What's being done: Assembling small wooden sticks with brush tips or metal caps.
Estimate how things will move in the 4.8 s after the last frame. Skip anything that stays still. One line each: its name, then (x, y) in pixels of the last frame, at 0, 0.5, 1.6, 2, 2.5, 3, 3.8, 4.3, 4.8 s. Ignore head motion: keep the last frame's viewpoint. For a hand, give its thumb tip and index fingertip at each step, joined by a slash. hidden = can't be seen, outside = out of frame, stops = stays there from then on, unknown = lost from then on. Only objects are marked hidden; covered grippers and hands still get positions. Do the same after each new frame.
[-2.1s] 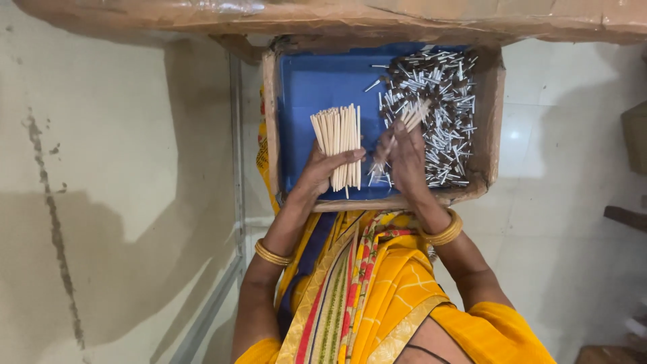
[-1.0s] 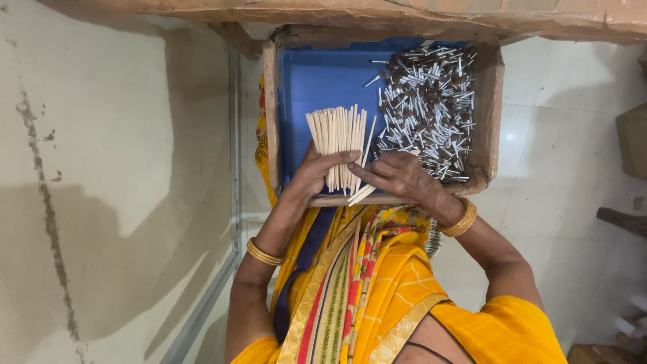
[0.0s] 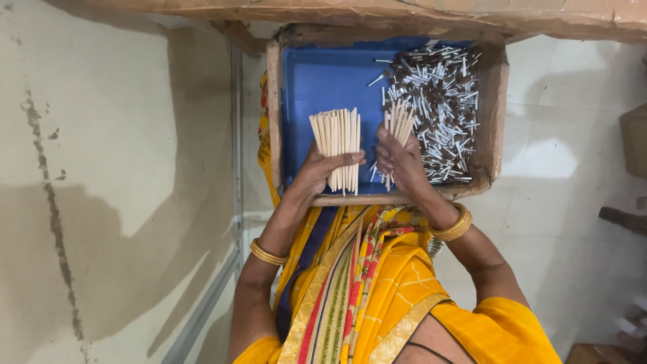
thick bundle of wooden sticks: (395, 141) (393, 141) (377, 178) (376, 177) (375, 177) (376, 145) (390, 146) (376, 177) (381, 152)
right hand: (384, 131)/(377, 138) (383, 132)/(382, 141) (368, 170)/(347, 164) (366, 171)/(347, 164) (365, 172)/(349, 166) (354, 146)/(358, 152) (371, 147)/(372, 149) (365, 170)/(363, 158) (362, 154)/(371, 149)

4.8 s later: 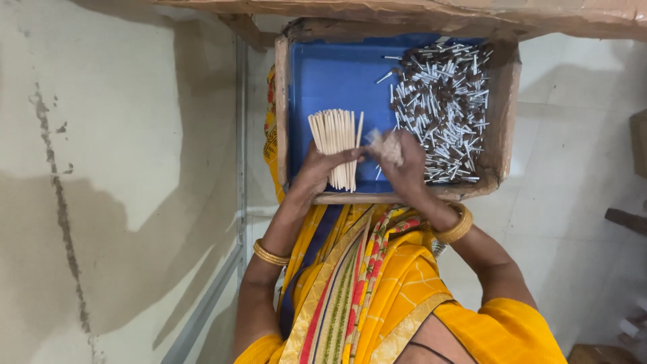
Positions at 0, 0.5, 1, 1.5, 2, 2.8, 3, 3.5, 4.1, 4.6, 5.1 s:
thick bundle of wooden sticks: (387, 151) (386, 142) (393, 153) (382, 180) (381, 178) (387, 143) (396, 140) (384, 169) (383, 181) (385, 182) (403, 145)
right hand: (368, 152)/(376, 147) (370, 143)/(368, 141) (380, 157)/(378, 151) (380, 184)/(358, 168) (374, 178)/(359, 168) (368, 145)/(368, 148) (378, 136)/(377, 133) (375, 172)/(376, 151) (364, 182)/(365, 166) (359, 188)/(361, 168) (386, 145)/(386, 140)

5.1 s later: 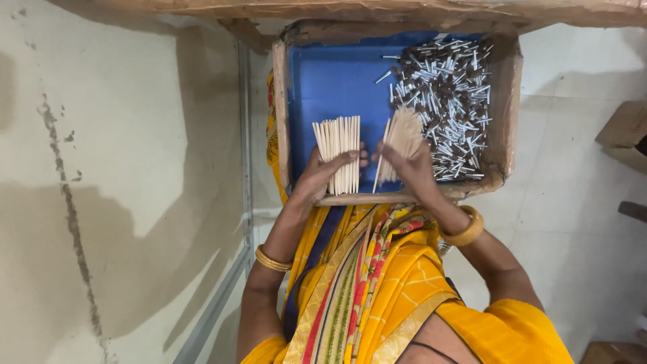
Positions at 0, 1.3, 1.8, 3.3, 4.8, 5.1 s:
fanned bunch of wooden sticks: (341, 153) (336, 154) (335, 152) (337, 159) (333, 161) (328, 157)
thick bundle of wooden sticks: (398, 145) (394, 143) (376, 176) (392, 145) (398, 154) (369, 183)
left hand: (355, 154)/(359, 143) (352, 162)/(359, 138) (349, 170)/(358, 145) (351, 164)/(359, 139) (347, 170)/(356, 137) (344, 173)/(355, 144)
right hand: (382, 145)/(381, 140) (374, 151)/(373, 136) (358, 183)/(359, 165) (374, 155)/(374, 140) (382, 168)/(382, 158) (356, 191)/(355, 168)

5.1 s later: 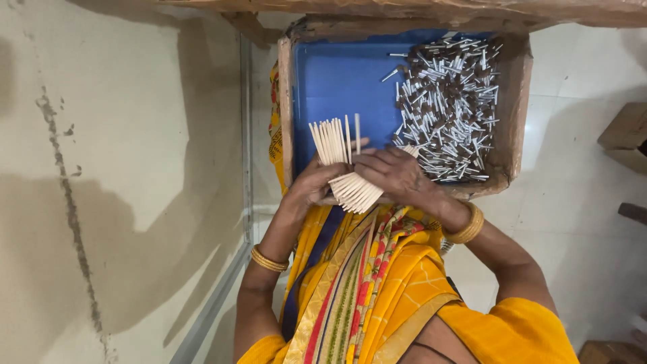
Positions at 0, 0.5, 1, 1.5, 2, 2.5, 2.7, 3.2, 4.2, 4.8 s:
thick bundle of wooden sticks: (373, 181) (387, 143) (376, 185) (390, 150) (371, 177) (384, 143) (396, 150) (376, 177) (397, 149) (407, 144)
left hand: (348, 170)/(360, 141) (361, 162)/(364, 135) (353, 166)/(363, 144) (358, 167)/(361, 138) (351, 165)/(363, 139) (359, 164)/(364, 136) (349, 160)/(366, 137) (353, 166)/(363, 140) (359, 162)/(368, 136) (359, 153)/(367, 134)
right hand: (360, 188)/(360, 165) (372, 153)/(373, 138) (366, 177)/(369, 157) (369, 163)/(372, 144) (357, 180)/(360, 153) (366, 155)/(365, 141) (383, 162)/(385, 140) (370, 184)/(363, 162) (375, 160)/(379, 144) (384, 153)/(392, 133)

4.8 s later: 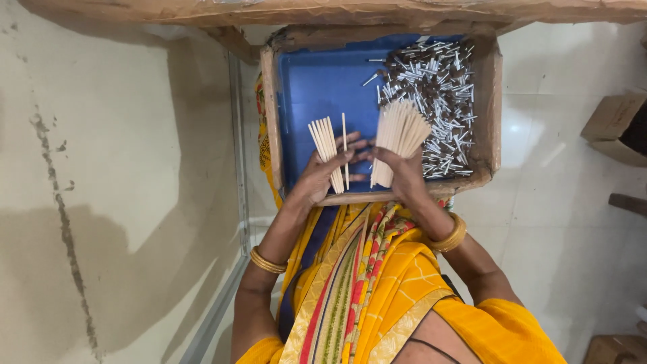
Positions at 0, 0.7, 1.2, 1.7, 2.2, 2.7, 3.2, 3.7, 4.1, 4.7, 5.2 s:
fanned bunch of wooden sticks: (329, 154) (326, 153) (327, 155) (341, 156) (345, 153) (347, 158) (344, 158) (346, 156) (349, 162) (349, 138) hidden
thick bundle of wooden sticks: (396, 143) (363, 181) (393, 150) (376, 146) (375, 183) (388, 143) (373, 150) (371, 150) (370, 154) (370, 184) (451, 92)
left hand: (350, 154)/(356, 136) (342, 170)/(357, 143) (340, 158)/(356, 132) (353, 164)/(357, 146) (360, 164)/(375, 138) (356, 163)/(365, 142) (353, 170)/(363, 134) (358, 164)/(364, 143) (361, 171)/(364, 139) (374, 159)/(387, 135) (398, 102)/(405, 81)
right hand: (375, 153)/(381, 134) (356, 191)/(347, 163) (369, 161)/(373, 140) (357, 158)/(363, 135) (363, 180)/(369, 154) (365, 160)/(372, 138) (360, 160)/(364, 137) (359, 158)/(362, 140) (358, 161)/(358, 146) (367, 186)/(364, 152) (419, 107)/(426, 62)

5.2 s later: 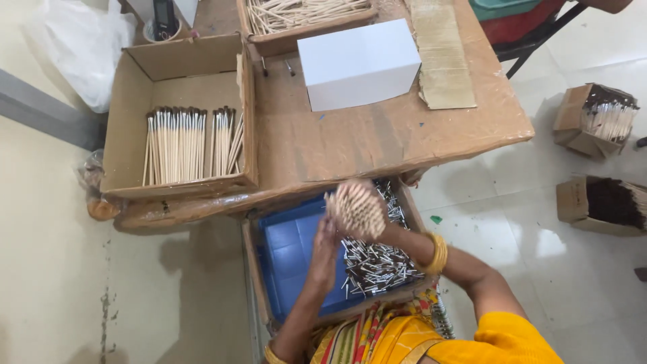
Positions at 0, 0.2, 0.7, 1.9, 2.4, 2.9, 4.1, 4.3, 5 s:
thick bundle of wooden sticks: (357, 211) (369, 152) (341, 144) (304, 147) (358, 180) (373, 132) (380, 47) (366, 55) (359, 64)
white cardboard box: (358, 64) (358, 64) (358, 64) (358, 64) (358, 64) (354, 81) (271, 50) (269, 49) (300, 55)
left hand: (331, 225)/(336, 210) (337, 198)/(318, 169) (357, 157)/(351, 127) (316, 141)/(305, 126) (334, 173)/(344, 146) (332, 83)/(308, 54) (237, 70)/(260, 68) (237, 68)/(257, 68) (264, 66)/(281, 76)
right hand: (340, 225)/(337, 199) (338, 169)/(337, 150) (335, 163)/(326, 131) (317, 173)/(321, 130) (347, 232)/(352, 224) (357, 119)/(369, 119) (376, 31)/(385, 26) (355, 39)/(367, 41) (344, 52)/(356, 54)

